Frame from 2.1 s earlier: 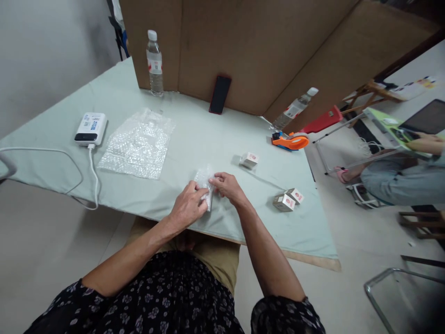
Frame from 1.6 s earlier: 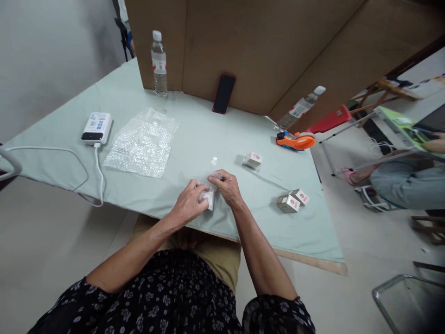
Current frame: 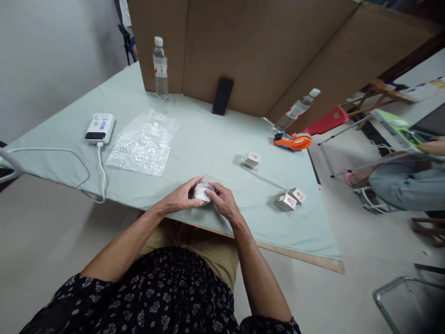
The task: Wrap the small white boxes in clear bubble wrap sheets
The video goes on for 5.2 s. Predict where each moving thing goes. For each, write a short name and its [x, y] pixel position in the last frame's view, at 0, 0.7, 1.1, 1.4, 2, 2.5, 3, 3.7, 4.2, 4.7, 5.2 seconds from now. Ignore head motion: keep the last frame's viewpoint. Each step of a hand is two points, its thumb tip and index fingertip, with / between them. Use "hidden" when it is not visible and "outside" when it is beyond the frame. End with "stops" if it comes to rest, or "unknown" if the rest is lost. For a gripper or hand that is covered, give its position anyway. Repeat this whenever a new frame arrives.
small white box in bubble wrap: [202, 192] [201, 191] [201, 190] [200, 190] [202, 190] [204, 189] [230, 161] [236, 154] stops
left hand: [202, 203]/[203, 178] [200, 199]/[202, 178] [202, 193]/[204, 183] [201, 192]/[203, 183] [202, 192]/[204, 184] [201, 194]/[201, 182] [229, 158]/[229, 154] [227, 165]/[226, 158] [150, 173]/[154, 174] [143, 173]/[149, 166] [141, 183]/[145, 182]
right hand: [205, 190]/[202, 187] [207, 176]/[207, 179] [205, 186]/[202, 188] [206, 187]/[201, 189] [204, 201]/[205, 186] [205, 198]/[206, 184] [238, 203]/[238, 197] [241, 199]/[237, 197] [207, 196]/[203, 195] [178, 187]/[173, 181] [174, 170]/[171, 172]

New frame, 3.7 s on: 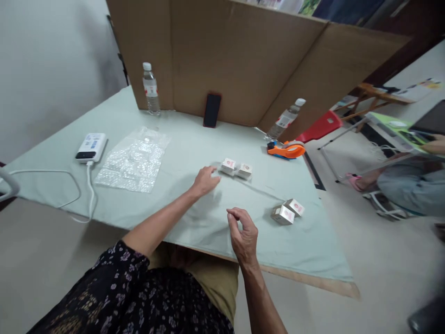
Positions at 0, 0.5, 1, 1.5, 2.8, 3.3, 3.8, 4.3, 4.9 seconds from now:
small white box with red logo: [283, 215] [283, 215] [283, 215] [283, 215] [282, 215] [218, 206] [210, 206] [198, 206] [196, 205]
clear bubble wrap sheet: [133, 162] [133, 162] [128, 161] [135, 170] [195, 206] [194, 208] [191, 206] [197, 209] [200, 196]
left hand: [218, 179]/[217, 171] [138, 190]/[143, 190] [130, 190]/[137, 182] [128, 200]/[133, 200] [186, 209]/[192, 202] [185, 218]/[193, 206] [180, 179]/[186, 171] [171, 226]/[181, 214] [184, 208]/[186, 209]
right hand: [231, 215]/[226, 213] [194, 213]/[190, 212] [165, 204]/[160, 198] [162, 186]/[160, 188] [278, 217]/[287, 210] [219, 212]/[223, 201] [212, 214]/[215, 204] [197, 211]/[198, 199] [202, 220]/[206, 203]

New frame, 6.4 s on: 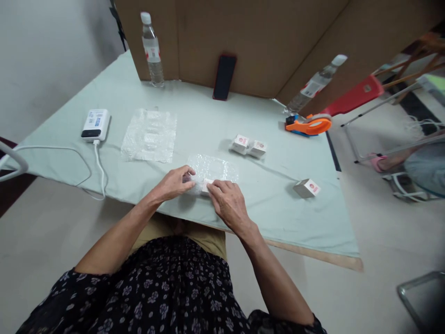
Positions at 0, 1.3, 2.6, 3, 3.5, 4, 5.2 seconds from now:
small white box with red logo: [207, 187] [211, 189] [218, 192] [215, 191] [212, 187] [213, 190] [212, 194]
clear bubble wrap sheet: [212, 176] [224, 176] [219, 178] [216, 176] [216, 173] [216, 178] [212, 192]
left hand: [195, 182]/[196, 176] [203, 188]/[209, 184] [211, 188]/[211, 191] [208, 189]/[211, 191] [213, 186]/[213, 171] [209, 189]/[214, 174] [203, 190]/[212, 185]
right hand: [211, 192]/[205, 188] [216, 194]/[210, 193] [222, 186]/[227, 177] [215, 185]/[217, 176] [212, 194]/[209, 170] [224, 176]/[229, 172] [211, 203]/[210, 186]

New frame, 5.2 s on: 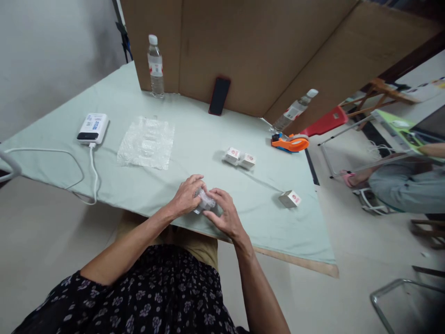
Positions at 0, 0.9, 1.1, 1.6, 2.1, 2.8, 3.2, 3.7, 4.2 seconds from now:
small white box with red logo: [205, 200] [202, 201] [203, 201] [198, 202] [199, 198] [205, 195] [240, 174] stops
clear bubble wrap sheet: [205, 199] [202, 198] [204, 198] [198, 199] [199, 196] [205, 194] [240, 174] stops
left hand: [197, 197]/[205, 192] [200, 201]/[203, 186] [200, 200]/[204, 184] [199, 198]/[203, 185] [197, 203]/[203, 181] [203, 189]/[203, 178] [198, 195]/[200, 183] [196, 196]/[203, 190] [152, 166]/[157, 164]
right hand: [205, 209]/[204, 193] [205, 197]/[204, 197] [210, 186]/[207, 187] [203, 201]/[197, 199] [205, 199]/[199, 196] [199, 204]/[203, 187] [236, 179]/[241, 169] [243, 177]/[249, 167] [241, 197]/[243, 190]

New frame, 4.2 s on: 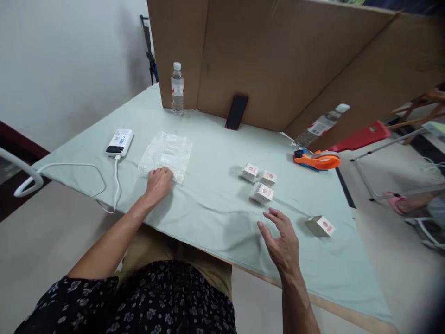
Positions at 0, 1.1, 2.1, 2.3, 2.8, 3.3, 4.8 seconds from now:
small white box with red logo: [321, 226] [311, 221] [204, 206] [205, 206] [203, 207] [204, 207] [199, 210]
clear bubble wrap sheet: [166, 157] [205, 207] [199, 208] [201, 209] [206, 193] stops
left hand: [167, 180]/[172, 178] [185, 225]/[191, 217] [177, 237]/[191, 227] [179, 231]/[187, 230] [190, 206]/[192, 205] [201, 202]/[198, 205] [183, 200]/[185, 193]
right hand: [259, 222]/[262, 213] [303, 227]/[315, 214] [199, 213]/[202, 200] [199, 212]/[202, 199] [208, 217]/[209, 216] [210, 207]/[212, 209] [197, 214]/[197, 207]

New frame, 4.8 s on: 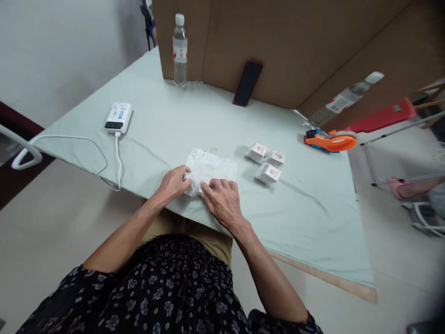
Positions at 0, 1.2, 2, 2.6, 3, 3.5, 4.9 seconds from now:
clear bubble wrap sheet: [211, 173] [219, 174] [217, 178] [209, 172] [210, 173] [211, 175] [206, 194]
left hand: [188, 179]/[189, 172] [203, 187]/[208, 191] [209, 190]/[210, 187] [211, 191]/[211, 173] [209, 188]/[210, 176] [206, 188]/[213, 181] [199, 192]/[208, 187]
right hand: [202, 192]/[202, 185] [210, 196]/[206, 184] [221, 189]/[231, 178] [213, 188]/[205, 173] [212, 180]/[206, 167] [220, 174]/[218, 172] [213, 203]/[204, 192]

